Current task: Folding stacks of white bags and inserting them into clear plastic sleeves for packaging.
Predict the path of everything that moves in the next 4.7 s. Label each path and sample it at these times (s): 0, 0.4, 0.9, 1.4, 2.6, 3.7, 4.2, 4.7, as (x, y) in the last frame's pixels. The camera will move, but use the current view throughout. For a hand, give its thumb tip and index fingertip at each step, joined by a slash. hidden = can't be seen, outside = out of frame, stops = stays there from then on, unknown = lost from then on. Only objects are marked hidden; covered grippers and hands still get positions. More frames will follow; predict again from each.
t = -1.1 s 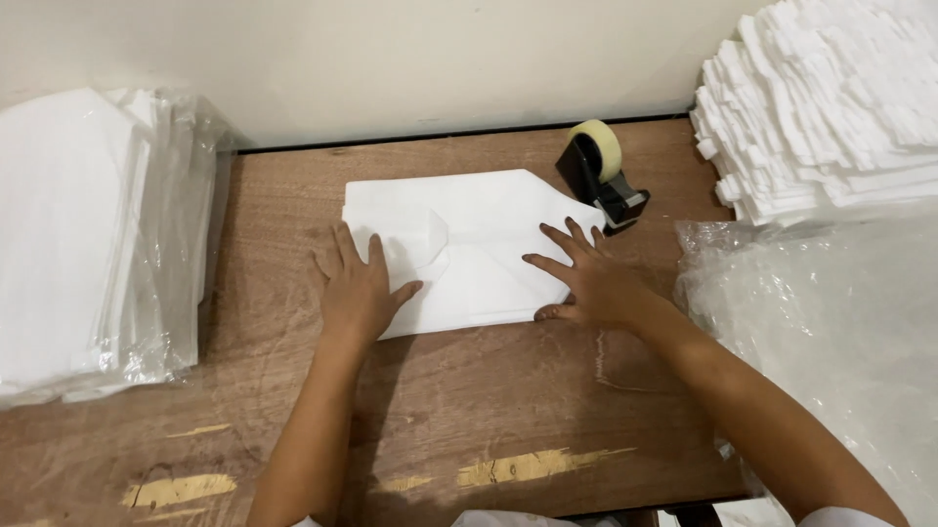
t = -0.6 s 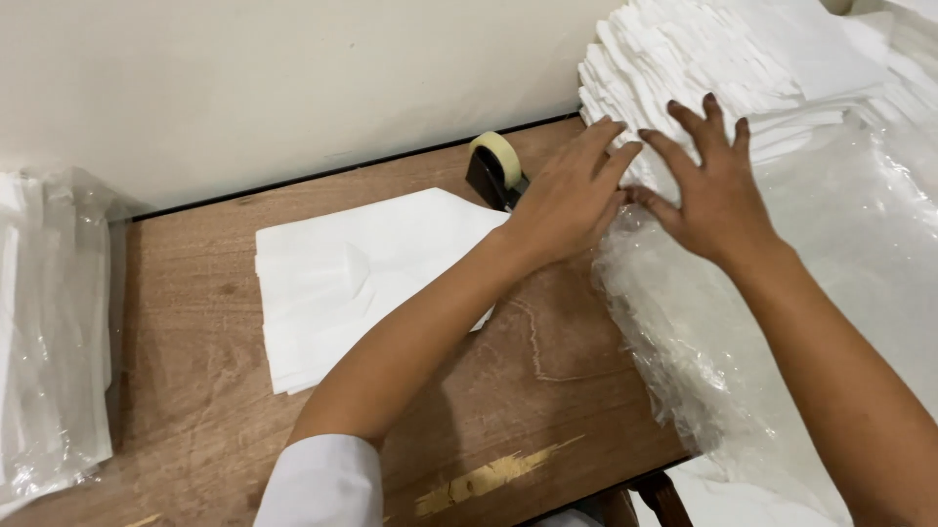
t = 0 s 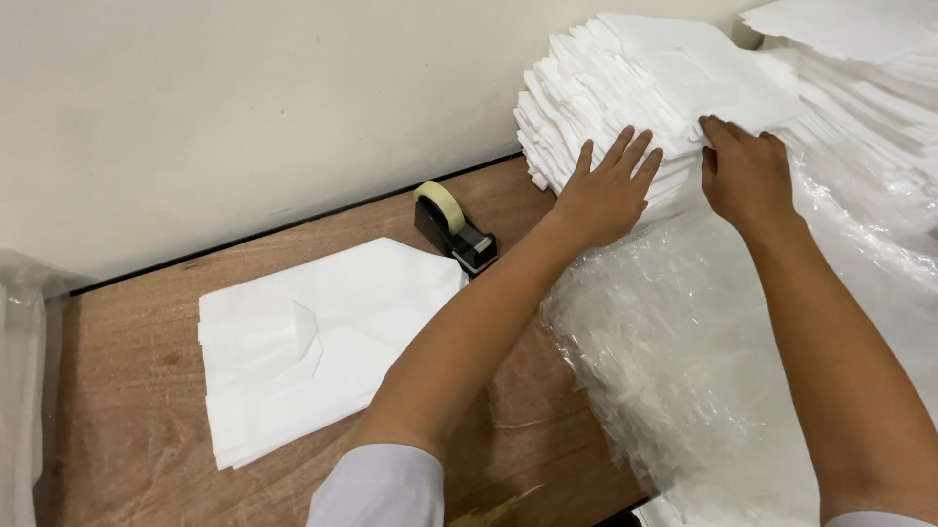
white fabric bag with handles: (711, 76) (686, 100) (523, 172) (204, 327) (270, 326) (274, 353) (310, 335) (310, 335)
left hand: (641, 195)/(656, 151) (639, 129)/(600, 105) (435, 198)/(431, 154) (149, 320)/(128, 254) (188, 359)/(130, 347) (246, 332)/(233, 324) (554, 214)/(564, 191) (619, 180)/(651, 143)
right hand: (714, 153)/(709, 116) (682, 179)/(666, 162) (640, 209)/(651, 178) (431, 257)/(438, 191) (417, 263)/(418, 231) (427, 293)/(431, 279) (606, 177)/(603, 173) (689, 125)/(696, 103)

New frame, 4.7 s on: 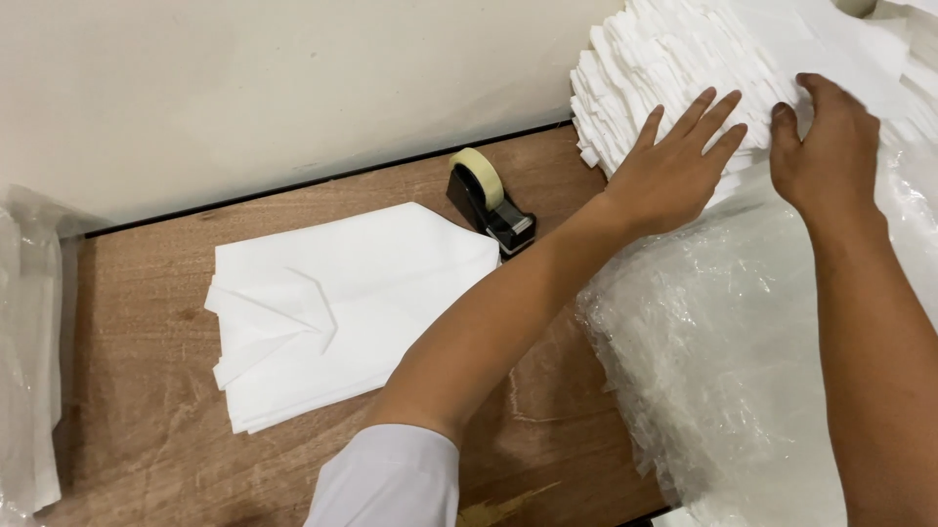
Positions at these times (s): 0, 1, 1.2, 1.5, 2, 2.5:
white fabric bag with handles: (821, 51) (684, 131) (545, 198) (351, 277) (295, 295) (339, 309)
left hand: (692, 168)/(738, 127) (567, 139)/(574, 86) (445, 179)/(453, 138) (228, 272)/(240, 232) (68, 323)/(89, 309) (239, 399)/(213, 363)
right hand: (786, 108)/(799, 81) (732, 175)/(727, 154) (691, 172)/(701, 130) (514, 202)/(514, 170) (406, 232)/(399, 181) (409, 236)/(401, 222)

